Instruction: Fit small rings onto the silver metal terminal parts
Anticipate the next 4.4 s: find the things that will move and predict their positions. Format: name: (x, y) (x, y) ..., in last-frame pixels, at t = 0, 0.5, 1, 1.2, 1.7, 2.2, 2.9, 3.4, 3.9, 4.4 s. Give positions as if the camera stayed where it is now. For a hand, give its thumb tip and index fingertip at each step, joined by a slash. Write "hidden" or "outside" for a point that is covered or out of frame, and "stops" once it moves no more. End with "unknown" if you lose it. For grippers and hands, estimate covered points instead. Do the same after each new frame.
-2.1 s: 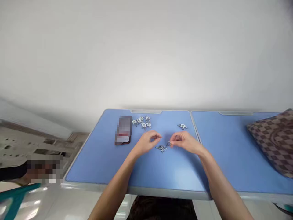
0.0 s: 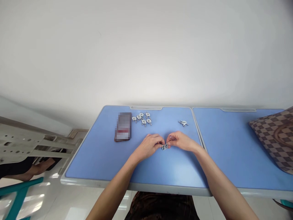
right hand: (169, 144)/(168, 145) (166, 145)/(166, 146) (166, 144)/(167, 145) (166, 144)/(167, 145) (166, 143)/(169, 145) (170, 146)/(170, 147) (170, 147)/(171, 149) (172, 146)/(174, 148) stops

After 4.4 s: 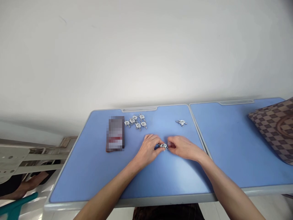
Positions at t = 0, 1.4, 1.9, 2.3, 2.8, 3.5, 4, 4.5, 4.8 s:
right hand: (172, 147)/(174, 149) (166, 145)/(167, 146) (166, 146)/(166, 147) (165, 146)/(166, 147) (169, 145)/(169, 147) (169, 147)/(169, 150) stops

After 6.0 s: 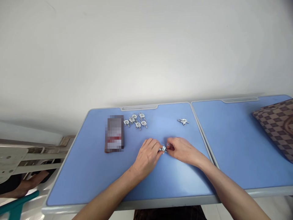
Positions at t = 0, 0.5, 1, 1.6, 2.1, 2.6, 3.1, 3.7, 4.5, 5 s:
silver metal terminal part: (163, 149) (163, 149) (163, 145) (163, 143) (163, 142) (163, 142) (163, 143) (163, 146) (163, 151) (163, 151)
left hand: (162, 150)/(162, 150) (163, 155)/(163, 149) (155, 145)/(159, 146) (163, 145)/(165, 142) (162, 142)/(164, 141) (162, 143)/(164, 142) (161, 144)/(163, 144) (162, 147)/(162, 147) (163, 150)/(164, 150) (163, 153)/(164, 152)
right hand: (171, 150)/(172, 151) (171, 149)/(173, 151) (170, 144)/(171, 148) (170, 143)/(170, 146) (169, 142)/(169, 145) (169, 141)/(169, 145) (169, 142)/(170, 145) (166, 141)/(166, 143) (167, 147)/(167, 148) (167, 148)/(167, 149)

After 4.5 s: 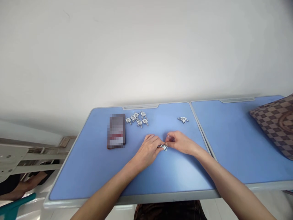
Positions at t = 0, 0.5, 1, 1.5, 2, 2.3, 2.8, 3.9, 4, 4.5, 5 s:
right hand: (167, 144)/(168, 145) (167, 144)/(167, 146) (168, 144)/(169, 146) (168, 144)/(170, 146) (168, 146)/(170, 148) (168, 145)/(171, 148) (169, 145)/(171, 148) (173, 147)/(174, 150) (173, 147)/(174, 150) (173, 149)/(176, 152) (178, 139)/(179, 143)

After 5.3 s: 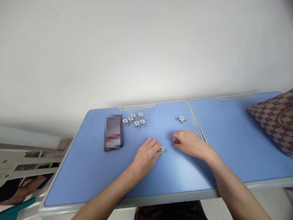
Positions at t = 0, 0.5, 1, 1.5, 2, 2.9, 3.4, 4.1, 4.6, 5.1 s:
right hand: (177, 144)/(177, 146) (168, 144)/(168, 148) (166, 147)/(166, 151) (167, 147)/(170, 150) (167, 149)/(170, 150) (167, 149)/(170, 150) (165, 147)/(168, 148) (186, 129)/(186, 131) (186, 141)/(185, 144) (178, 143)/(179, 148)

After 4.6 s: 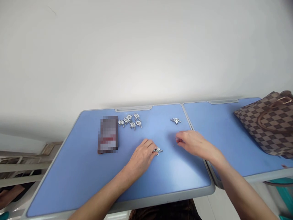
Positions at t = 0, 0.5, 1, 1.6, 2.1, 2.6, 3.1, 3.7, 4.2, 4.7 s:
right hand: (181, 142)/(180, 145) (173, 144)/(175, 149) (160, 146)/(160, 150) (163, 147)/(158, 151) (166, 148)/(158, 151) (167, 141)/(163, 141) (163, 137)/(162, 143) (162, 139)/(161, 145) (160, 145)/(156, 141) (162, 144)/(156, 139)

